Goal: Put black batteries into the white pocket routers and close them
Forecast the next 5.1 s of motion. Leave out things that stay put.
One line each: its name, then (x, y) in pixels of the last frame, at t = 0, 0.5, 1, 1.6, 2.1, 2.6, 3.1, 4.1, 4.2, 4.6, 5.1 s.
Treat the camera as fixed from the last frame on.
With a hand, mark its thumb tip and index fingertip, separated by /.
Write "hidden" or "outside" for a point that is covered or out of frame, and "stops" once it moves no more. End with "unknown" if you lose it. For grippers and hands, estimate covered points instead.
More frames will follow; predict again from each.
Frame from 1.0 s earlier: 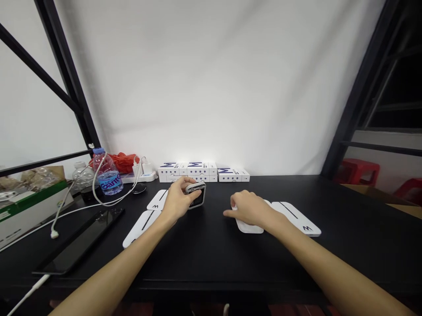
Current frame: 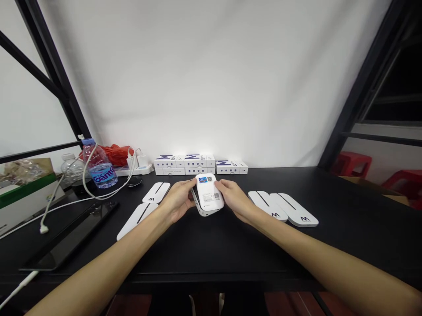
white pocket router: (204, 200) (204, 195) (201, 195) (206, 188) (208, 186) (206, 197) (206, 191) (217, 206) (221, 206) (243, 210) (243, 204)
white pocket router: (156, 192) (156, 192) (156, 192) (156, 192) (156, 192) (156, 192) (156, 192) (156, 192) (156, 192) (160, 189) (198, 193)
white router back cover: (209, 192) (204, 193) (201, 195) (206, 190) (207, 188) hidden hidden hidden hidden hidden hidden
left hand: (198, 178)/(204, 181) (197, 179)/(203, 180) (197, 172)/(196, 181) (198, 171)/(200, 182) (192, 170)/(195, 181) (201, 183)/(201, 179) (195, 176)/(200, 175) (210, 184)/(212, 186) (206, 184)/(206, 182) (177, 190)/(164, 185) (199, 178)/(203, 180)
right hand: (214, 181)/(216, 191) (209, 182)/(212, 195) (204, 193)/(212, 203) (203, 206)/(210, 209) (203, 201)/(201, 192) (206, 191)/(204, 189) (207, 199)/(205, 182) (206, 213)/(198, 183) (211, 208)/(205, 185) (226, 201)/(225, 194) (210, 195)/(208, 177)

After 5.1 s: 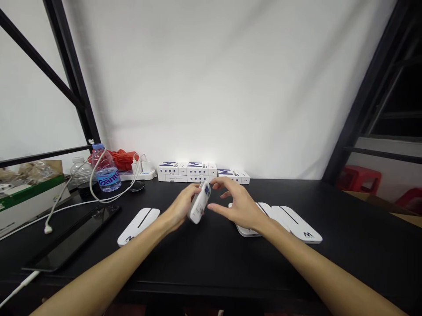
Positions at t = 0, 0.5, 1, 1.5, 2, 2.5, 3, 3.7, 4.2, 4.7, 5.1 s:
white pocket router: (199, 202) (201, 210) (202, 211) (198, 207) (198, 209) (195, 211) (192, 212) (194, 212) (194, 209) (195, 207) (200, 217)
white router back cover: (201, 203) (204, 211) (204, 212) (200, 208) (204, 207) (208, 206) (213, 215) (218, 219) stops
black battery: hidden hidden hidden hidden hidden hidden (197, 208) (201, 210) (204, 207) (223, 189) (215, 197)
left hand: (201, 187)/(205, 188) (205, 188)/(217, 193) (207, 189)/(217, 198) (199, 185)/(204, 191) (197, 184)/(200, 193) unknown
right hand: (211, 205)/(210, 186) (206, 212)/(210, 193) (206, 214)/(214, 196) (205, 227)/(195, 193) (206, 227)/(194, 199) (214, 214)/(202, 197) (210, 215)/(209, 216) (209, 206)/(204, 199) (203, 209)/(209, 198) (225, 184)/(220, 183) (219, 185)/(216, 182)

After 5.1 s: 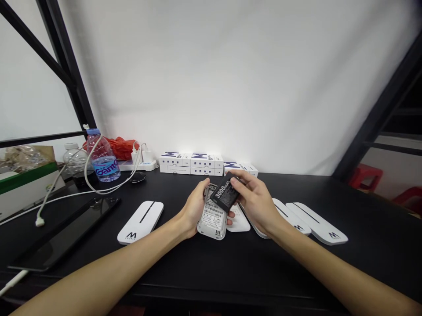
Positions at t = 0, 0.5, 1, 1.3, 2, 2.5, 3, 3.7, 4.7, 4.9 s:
white pocket router: (213, 215) (216, 218) (201, 194) (193, 187) (214, 210) (212, 204) (206, 194) (211, 203) (239, 212) (240, 216)
white pocket router: (141, 221) (141, 221) (141, 221) (141, 221) (141, 221) (141, 221) (141, 221) (141, 221) (147, 223) (157, 216)
white router back cover: (239, 220) (239, 220) (229, 216) (213, 215) (218, 194) (212, 203) (205, 192) (208, 205) hidden hidden
black battery: (226, 192) (218, 210) (200, 191) (193, 185) hidden hidden hidden hidden hidden hidden
left hand: (210, 179)/(231, 195) (219, 178)/(229, 190) (204, 173)/(200, 175) (193, 168)/(187, 167) (217, 181)/(213, 180) (210, 185)/(211, 183) (199, 172)/(200, 175) (194, 167)/(192, 186) (169, 207)/(155, 197) (174, 196)/(166, 196)
right hand: (231, 179)/(227, 175) (217, 196)/(216, 188) (213, 205)/(214, 195) (215, 224)/(203, 213) (224, 188)/(230, 177) (214, 199)/(216, 187) (212, 192)/(215, 214) (200, 230)/(203, 220) (233, 230)/(228, 211) (227, 224)/(228, 212)

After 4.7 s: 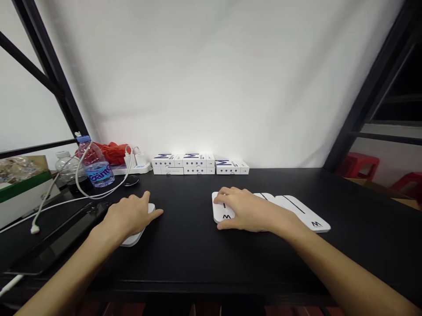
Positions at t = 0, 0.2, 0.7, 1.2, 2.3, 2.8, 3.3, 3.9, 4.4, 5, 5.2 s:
white pocket router: (224, 208) (224, 212) (226, 217) stops
white pocket router: (136, 225) (145, 217) (194, 202) (191, 215) (196, 207) (191, 198) (195, 205) (195, 205) (195, 204) (191, 198) (194, 201)
white router back cover: hidden hidden (198, 203) hidden (203, 209) (225, 198) (218, 203) (218, 203) (218, 203) hidden hidden
black battery: hidden hidden hidden hidden hidden (193, 196) (199, 204) (199, 203) (198, 203) (210, 183) (235, 168)
left hand: (160, 208)/(148, 199) (164, 197)/(157, 198) (205, 177)/(205, 192) (214, 191)/(209, 202) (207, 183)/(216, 191) (191, 178)/(201, 178) (199, 180)/(210, 182) (199, 178)/(209, 181) (199, 178)/(209, 179) (187, 175)/(199, 179) (191, 178)/(209, 187)
right hand: (220, 226)/(217, 209) (214, 221)/(217, 209) (199, 220)/(191, 213) (200, 216)/(195, 227) (213, 197)/(210, 188) (228, 185)/(227, 178) (205, 201)/(203, 193) (202, 202)/(202, 190) (203, 201)/(202, 191) (213, 181)/(211, 177) (235, 166)/(232, 171)

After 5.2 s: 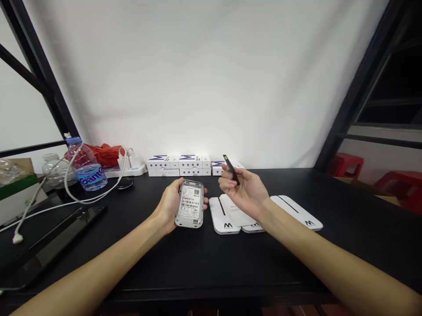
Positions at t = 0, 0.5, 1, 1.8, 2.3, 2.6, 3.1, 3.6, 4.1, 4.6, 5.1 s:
white pocket router: (190, 204) (194, 213) (194, 210) (187, 201) (188, 208) (193, 208) (188, 202) (190, 196) (194, 186) (197, 191) (194, 195)
white router back cover: hidden hidden hidden (233, 195) (200, 203) (194, 206) (190, 188) (190, 194) (193, 187) (196, 192) (192, 199)
black battery: (231, 169) (201, 195) (196, 207) (188, 198) hidden hidden hidden hidden hidden hidden hidden
left hand: (187, 179)/(205, 188) (195, 180)/(209, 190) (203, 179)/(202, 185) (189, 179)/(195, 183) (195, 176)/(198, 184) (197, 186)/(195, 184) (184, 172)/(187, 173) (188, 172)/(187, 172) (190, 172)/(190, 172) (185, 170)/(187, 182) (181, 166)/(185, 179)
right hand: (231, 167)/(228, 172) (204, 191)/(202, 169) (196, 204)/(194, 191) (225, 196)/(226, 201) (208, 186)/(206, 187) (204, 189)/(208, 188) (194, 195)/(204, 213) (188, 212)/(189, 202) (200, 199)/(203, 189) (196, 205)/(203, 206) (197, 207)/(197, 206)

